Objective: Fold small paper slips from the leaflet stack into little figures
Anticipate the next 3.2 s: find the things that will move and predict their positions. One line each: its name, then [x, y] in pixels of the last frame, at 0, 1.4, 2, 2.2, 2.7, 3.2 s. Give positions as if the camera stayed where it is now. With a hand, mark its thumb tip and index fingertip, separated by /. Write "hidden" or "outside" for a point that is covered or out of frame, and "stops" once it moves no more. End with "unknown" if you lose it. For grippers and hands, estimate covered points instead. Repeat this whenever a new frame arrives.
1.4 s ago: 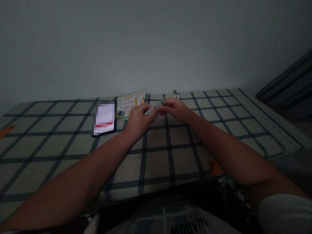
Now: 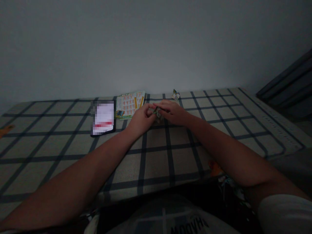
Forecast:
small folded paper figure: [157, 113] [149, 107] [157, 103] [179, 87] [181, 94] [180, 94]
left hand: [157, 115]/[157, 110] [153, 110]/[146, 99] [152, 106]/[149, 99] [154, 107]/[152, 101] [156, 109]/[156, 105] [156, 110]/[156, 105]
right hand: [158, 112]/[151, 109] [155, 118]/[154, 116] [162, 106]/[162, 107] [181, 89]/[181, 90] [186, 98]/[185, 98] [183, 97]/[184, 97]

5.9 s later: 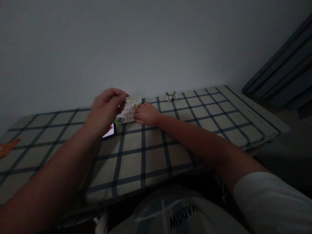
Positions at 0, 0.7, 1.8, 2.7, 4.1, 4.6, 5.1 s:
green and white printed leaflet: [130, 110] [140, 100] [144, 102] [148, 104] [146, 105] [150, 97] [149, 103]
left hand: [133, 101]/[135, 104] [141, 101]/[139, 100] [145, 108]/[147, 103] [98, 124]/[100, 111] [102, 122]/[100, 110] [153, 104]/[152, 105] [151, 103]/[150, 104]
right hand: [135, 120]/[136, 118] [146, 92]/[150, 95] [153, 104]/[156, 108] [155, 103]/[157, 107] [153, 104]/[156, 108] [155, 100]/[158, 105] [155, 101]/[157, 100]

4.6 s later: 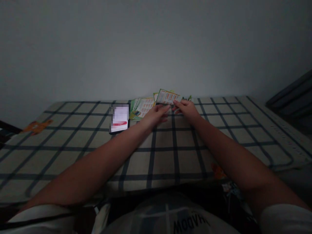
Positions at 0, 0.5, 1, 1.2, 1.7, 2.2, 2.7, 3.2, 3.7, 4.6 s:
green and white printed leaflet: [168, 98] [164, 105] [165, 105] [166, 105] [169, 106] [170, 106] [170, 106] [170, 105] [165, 101] [166, 100]
left hand: [169, 106]/[167, 106] [167, 105]/[165, 106] [167, 104]/[166, 107] [167, 105]/[166, 107] [166, 102]/[164, 109] [165, 102]/[164, 109] [163, 101]/[165, 106] [169, 106]/[168, 109] [163, 102]/[161, 108] [164, 104]/[163, 109]

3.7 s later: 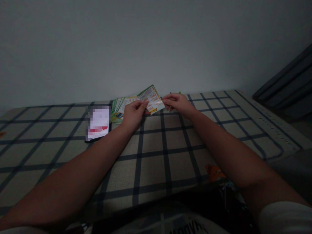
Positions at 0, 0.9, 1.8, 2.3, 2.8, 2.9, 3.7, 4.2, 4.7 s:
green and white printed leaflet: [152, 99] [153, 98] [156, 100] [158, 97] [159, 96] [159, 96] [158, 106] stops
left hand: [149, 101]/[149, 108] [151, 103]/[150, 108] [153, 105]/[151, 110] [158, 107]/[155, 116] [157, 110]/[154, 117] [156, 110]/[152, 118] [155, 105]/[150, 117] [154, 104]/[154, 111] [153, 104]/[153, 113]

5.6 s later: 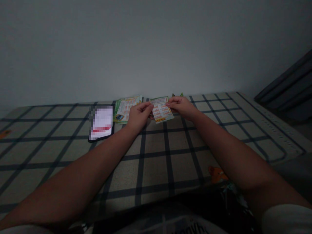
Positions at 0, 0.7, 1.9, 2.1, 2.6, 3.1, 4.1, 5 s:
green and white printed leaflet: [161, 109] [162, 110] [162, 111] [161, 112] [161, 115] stops
left hand: [155, 105]/[155, 105] [153, 104]/[153, 102] [147, 109]/[148, 101] [130, 132]/[134, 119] [106, 142]/[104, 124] [106, 141]/[104, 126] [106, 141]/[105, 133] [106, 142]/[105, 134]
right hand: [164, 105]/[167, 105] [164, 106]/[167, 106] [165, 107]/[167, 107] [165, 108]/[166, 108] [163, 110]/[162, 100] [165, 112]/[162, 106] [165, 112]/[163, 111] [166, 112]/[163, 111]

